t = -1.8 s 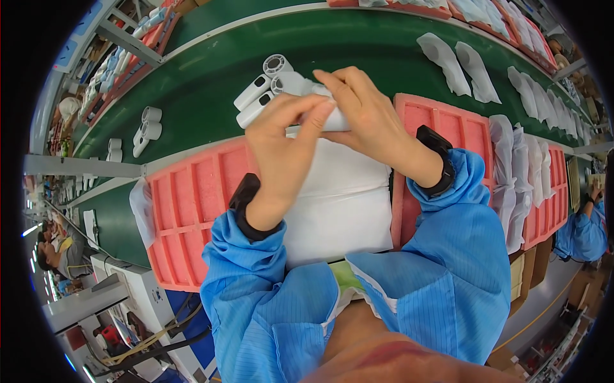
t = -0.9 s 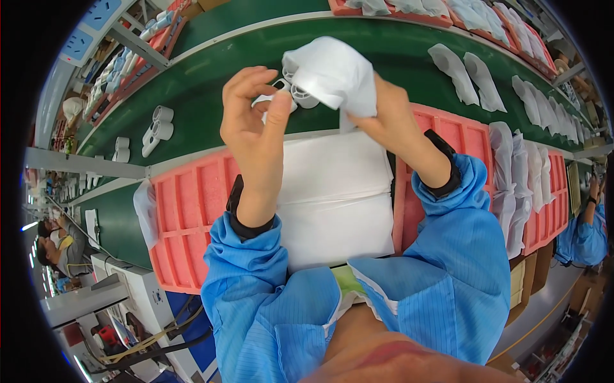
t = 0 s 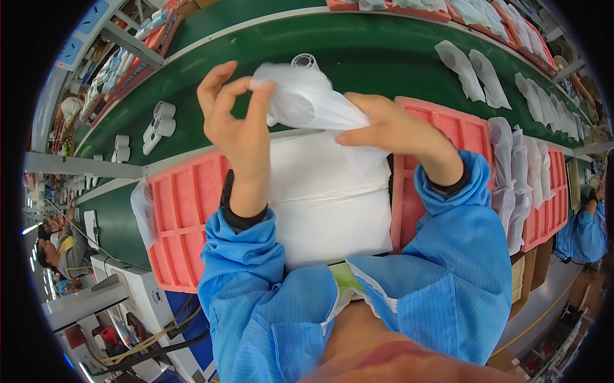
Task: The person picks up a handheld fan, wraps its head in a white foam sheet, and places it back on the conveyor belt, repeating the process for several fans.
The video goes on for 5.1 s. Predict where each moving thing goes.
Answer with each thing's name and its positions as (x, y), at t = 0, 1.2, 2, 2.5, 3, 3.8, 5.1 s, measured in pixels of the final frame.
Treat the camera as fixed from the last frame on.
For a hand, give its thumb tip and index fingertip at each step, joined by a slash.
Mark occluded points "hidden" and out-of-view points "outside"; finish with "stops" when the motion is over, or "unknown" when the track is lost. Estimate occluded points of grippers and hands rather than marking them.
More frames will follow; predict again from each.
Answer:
white handheld fan: (319, 103) (478, 73) stops
white handheld fan: hidden (326, 97) (408, 86) (392, 86) (335, 101) (313, 101) (344, 58)
white foam sleeve: (315, 101) (478, 73) stops
white foam sleeve: hidden hidden hidden (336, 130) (328, 94) (313, 96) (341, 56)
left hand: (281, 85)/(264, 84) (373, 150)/(368, 143) (358, 151)/(353, 146) (335, 110)/(330, 112) (323, 112)/(320, 105) (323, 125)/(304, 79) (290, 86)/(277, 82)
right hand: (340, 131)/(339, 107) (330, 104)/(333, 71) (427, 91)/(419, 49) (399, 103)/(387, 58) (333, 122)/(315, 72) (327, 139)/(312, 98) (364, 89)/(360, 75)

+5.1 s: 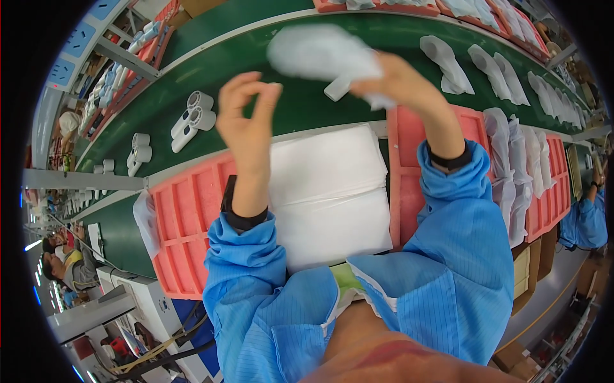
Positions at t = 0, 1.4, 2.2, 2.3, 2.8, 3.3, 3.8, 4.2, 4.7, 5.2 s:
white handheld fan: (331, 59) (440, 58) stops
white handheld fan: (340, 87) (353, 89) (333, 86) (307, 102) (300, 74) (315, 79) (295, 73) (297, 114) (378, 50) (395, 52)
white handheld fan: (192, 127) (192, 127) (192, 127) (192, 127) (192, 127) (192, 127) (192, 127) (192, 127) (192, 127) (219, 118)
white foam sleeve: (328, 57) (440, 58) stops
white foam sleeve: hidden (290, 112) (317, 82) (283, 102) (266, 71) (318, 83) (265, 76) (263, 124) (378, 50) (395, 52)
left hand: (280, 91)/(267, 88) (303, 100)/(301, 101) (332, 119)/(328, 85) (324, 115)/(313, 78) (297, 104)/(268, 82) (248, 87)/(232, 88) (300, 95)/(280, 92) (256, 83)/(249, 84) (368, 164)/(358, 149) (363, 152)/(362, 146)
right hand: (354, 89)/(350, 75) (369, 103)/(361, 54) (328, 105)/(342, 64) (318, 127)/(327, 79) (332, 107)/(329, 80) (332, 120)/(324, 98) (334, 102)/(344, 84) (341, 137)/(333, 119) (369, 65)/(372, 42) (261, 111)/(259, 85)

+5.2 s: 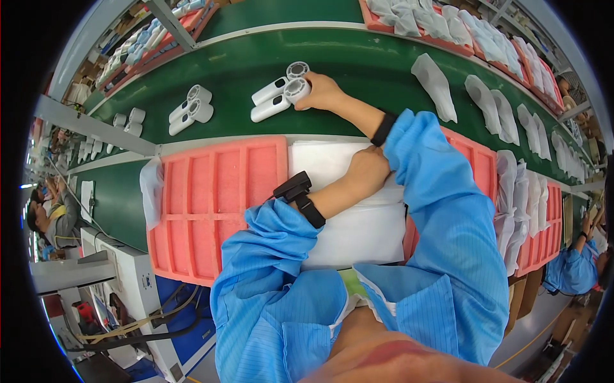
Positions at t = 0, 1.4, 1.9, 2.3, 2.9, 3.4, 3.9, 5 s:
white handheld fan: (281, 100) (452, 93) (451, 98) (448, 98) (451, 98) (475, 89) (439, 79) (430, 79)
white foam sleeve: hidden (346, 96) (365, 108) (366, 111) (367, 109) (381, 95) (366, 81) (420, 78)
left hand: (385, 168)/(385, 162) (334, 85)/(335, 85) (372, 118)/(366, 95) (372, 121)/(366, 95) (368, 118)/(363, 94) (373, 126)/(375, 87) (348, 99)/(321, 66) (390, 172)/(384, 163)
right hand: (296, 109)/(299, 84) (371, 126)/(365, 84) (367, 125)/(367, 82) (367, 124)/(370, 86) (366, 126)/(370, 86) (368, 114)/(394, 74) (366, 118)/(369, 88) (395, 87)/(405, 62)

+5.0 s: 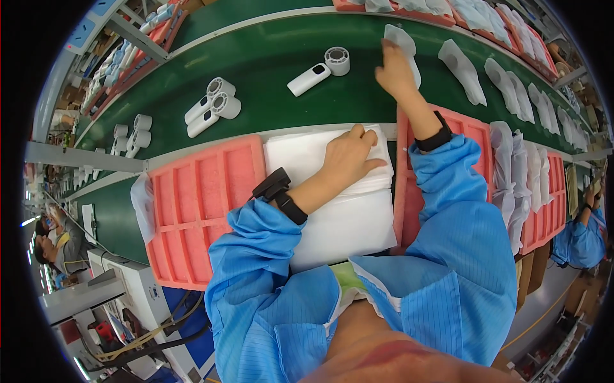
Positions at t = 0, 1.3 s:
white handheld fan: (319, 71) (391, 67)
left hand: (377, 157)/(369, 148) (327, 94)/(327, 94)
right hand: (377, 66)/(385, 39) (417, 86)/(404, 36)

